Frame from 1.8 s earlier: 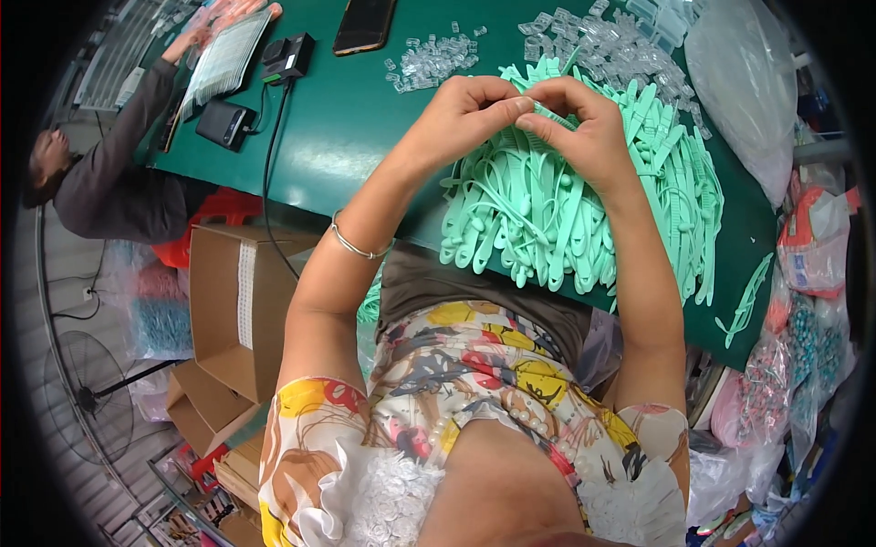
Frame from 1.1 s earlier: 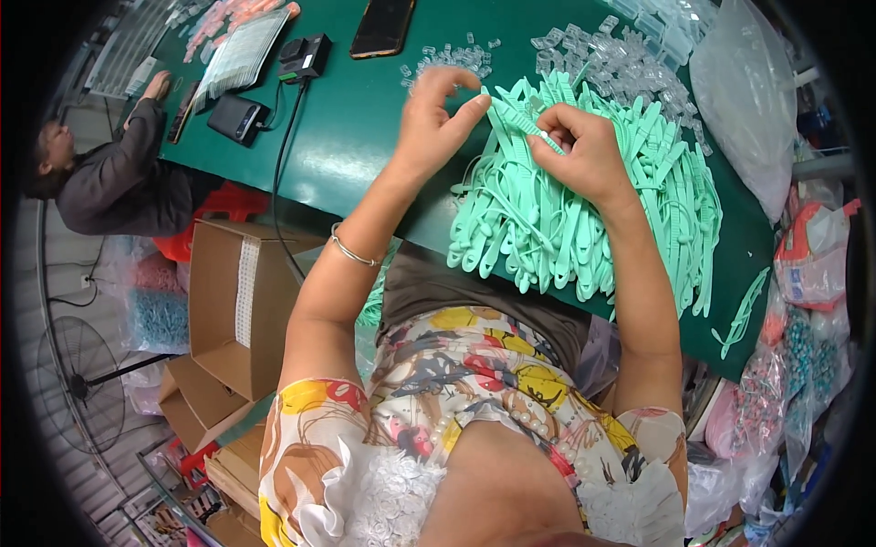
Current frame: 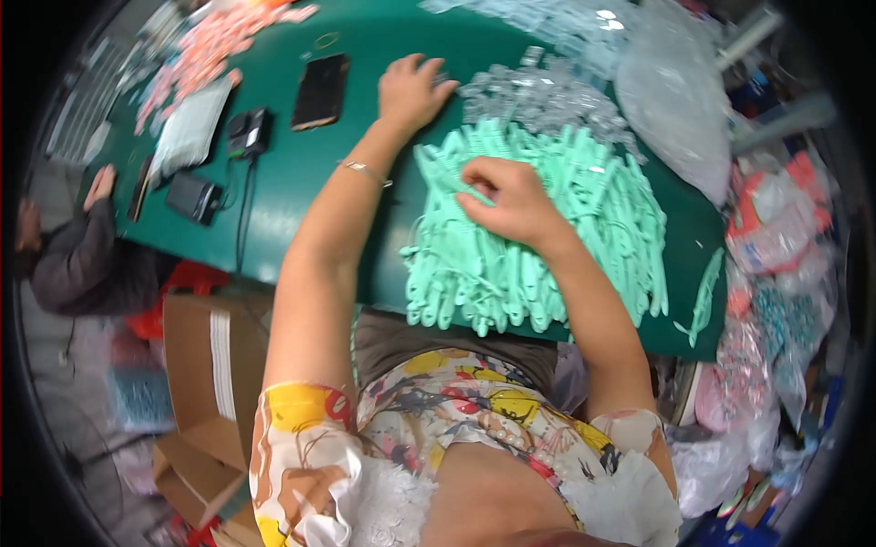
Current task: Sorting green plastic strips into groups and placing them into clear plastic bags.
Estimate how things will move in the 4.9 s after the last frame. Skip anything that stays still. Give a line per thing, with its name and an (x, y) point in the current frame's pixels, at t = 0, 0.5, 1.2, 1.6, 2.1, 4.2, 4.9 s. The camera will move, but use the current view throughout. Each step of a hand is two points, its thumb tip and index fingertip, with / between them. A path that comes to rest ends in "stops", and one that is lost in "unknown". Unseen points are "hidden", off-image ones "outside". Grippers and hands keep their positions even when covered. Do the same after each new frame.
large pile of green plastic strips: (527, 232) (527, 232) (550, 236) (555, 240) (467, 215) (271, 266) (271, 266)
left hand: (450, 82)/(436, 61) (395, 158)/(394, 145) (504, 212)/(459, 171) (532, 212)/(491, 167) (425, 202)/(414, 153) (430, 431)/(432, 431) unknown
right hand: (465, 197)/(472, 184) (621, 114)/(611, 104) (630, 218)/(615, 211) (602, 233)/(592, 207) (485, 229)/(486, 174) (410, 166)/(410, 149) (354, 218)/(316, 185)

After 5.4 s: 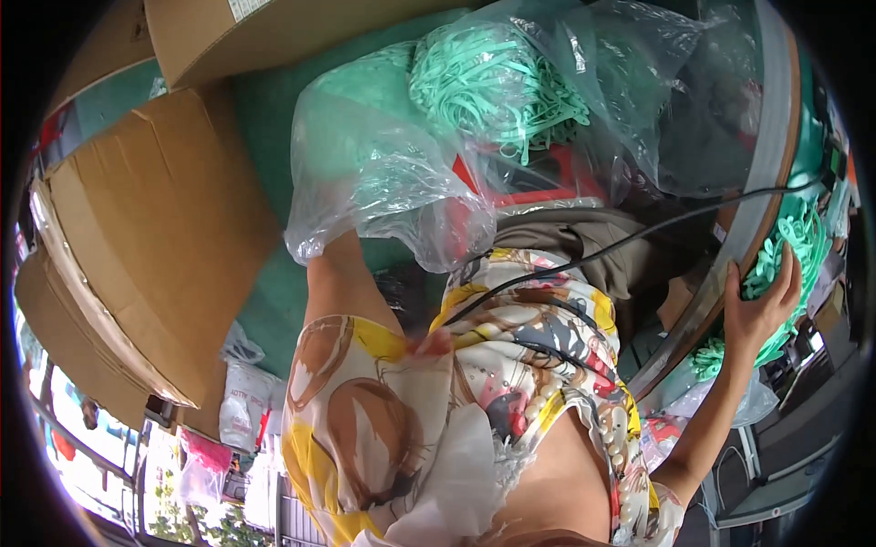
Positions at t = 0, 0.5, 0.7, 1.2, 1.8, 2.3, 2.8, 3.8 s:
clear plastic bag of green strips: (370, 157) (372, 164) (369, 164) (364, 161) (366, 175) (364, 172) (362, 165) (358, 174)
left hand: (379, 186)/(376, 172) (380, 192)/(376, 178) (377, 192)/(373, 178) (371, 195)/(366, 181) (371, 200)/(368, 186) (375, 199)/(373, 185) (384, 196)/(382, 182) (387, 206)/(385, 193)

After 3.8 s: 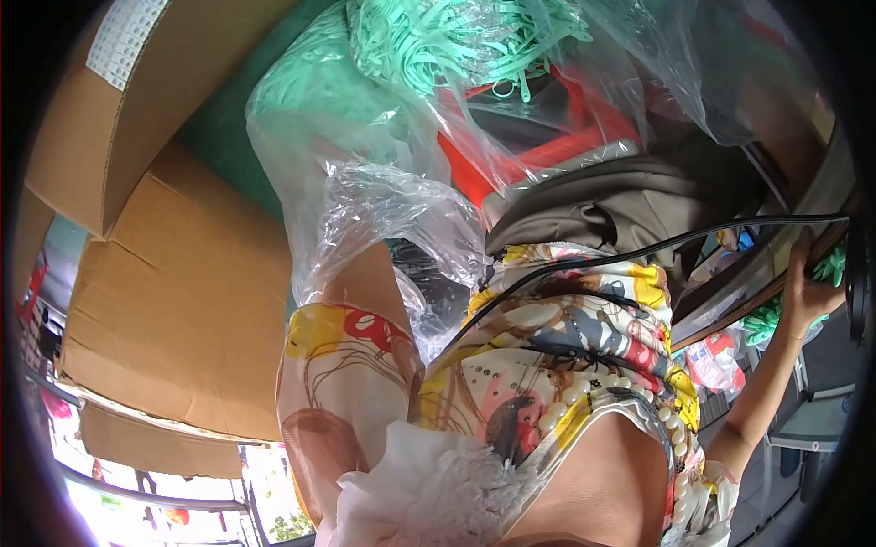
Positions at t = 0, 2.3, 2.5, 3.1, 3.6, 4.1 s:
clear plastic bag of green strips: (349, 157) (336, 117) (333, 113) (332, 98) (319, 104) (320, 111)
bundle of green plastic strips: hidden (360, 162) (359, 164) (359, 153) (378, 177) (390, 213)
left hand: (391, 179)/(385, 165) (342, 170)/(333, 153) (338, 168)/(332, 147) (335, 152)/(333, 128) (356, 160)/(361, 143) (356, 179)/(368, 153)

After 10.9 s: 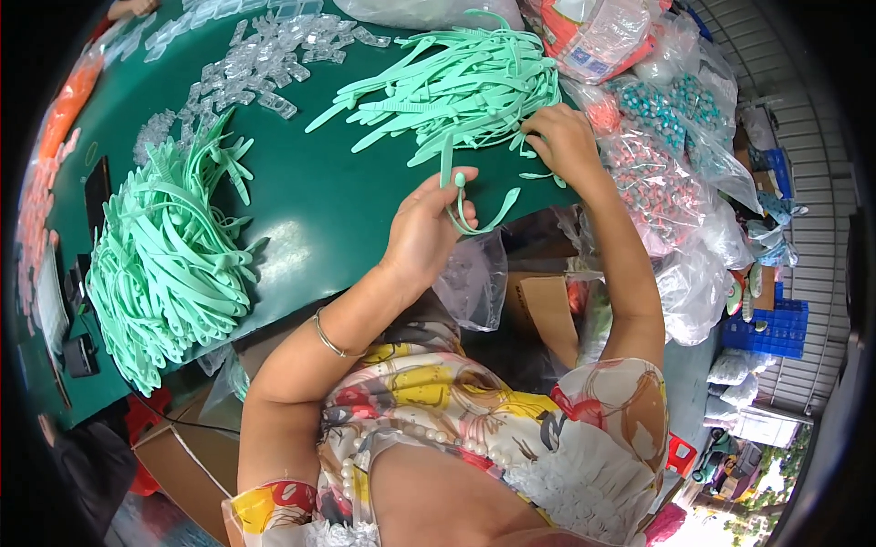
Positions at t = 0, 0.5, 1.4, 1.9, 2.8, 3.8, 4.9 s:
small bunch of green plastic strips: (463, 212) (466, 216) (467, 227) (471, 225) (487, 180) (486, 167) (501, 178)
left hand: (452, 183)/(472, 174) (462, 186)/(482, 184) (461, 204)/(476, 199) (468, 203)/(482, 195) (498, 164)/(487, 140) (455, 181)/(469, 176) (519, 180)/(507, 159)
right hand: (534, 137)/(527, 126) (533, 132)/(526, 122) (482, 158)/(473, 148) (484, 147)/(463, 119) (499, 137)/(491, 123) (532, 106)/(518, 110) (511, 196)/(508, 167)

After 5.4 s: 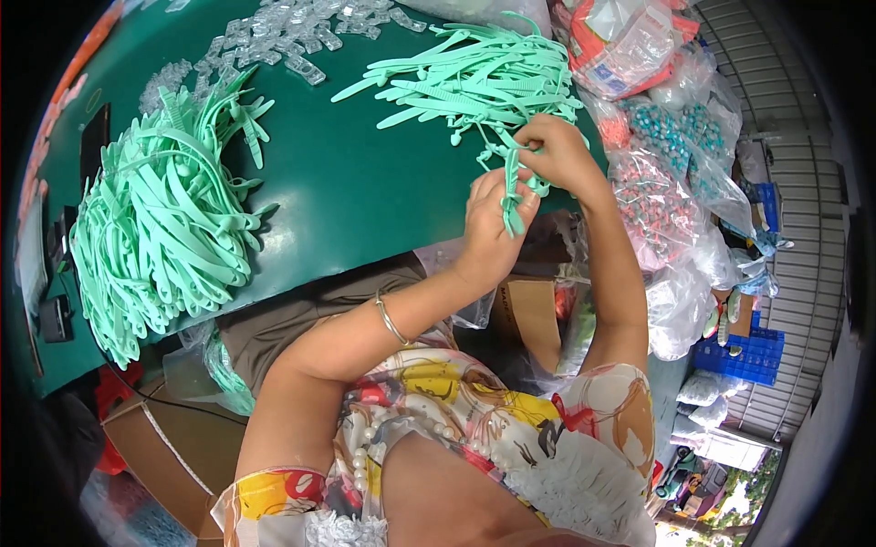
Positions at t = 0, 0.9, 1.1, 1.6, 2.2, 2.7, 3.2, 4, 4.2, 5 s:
small bunch of green plastic strips: (513, 185) (486, 180) (481, 177) (482, 182) (483, 163) (500, 166) (444, 163) (462, 180) (456, 177) (471, 174)
left hand: (530, 194)/(529, 186) (487, 151)/(497, 154) (481, 148)/(489, 143) (482, 148)/(494, 156) (496, 159)/(499, 165) (498, 145)/(501, 150) (459, 139)/(465, 136) (458, 166)/(461, 154) (459, 165)/(464, 157) (483, 162)/(493, 157)
right hand: (521, 153)/(524, 142) (552, 188)/(539, 179) (563, 179)/(549, 168) (561, 173)/(546, 162) (496, 91)/(498, 79) (542, 75)/(542, 73) (498, 146)/(497, 138) (475, 112)/(476, 99) (498, 106)/(495, 94) (498, 163)/(494, 144)

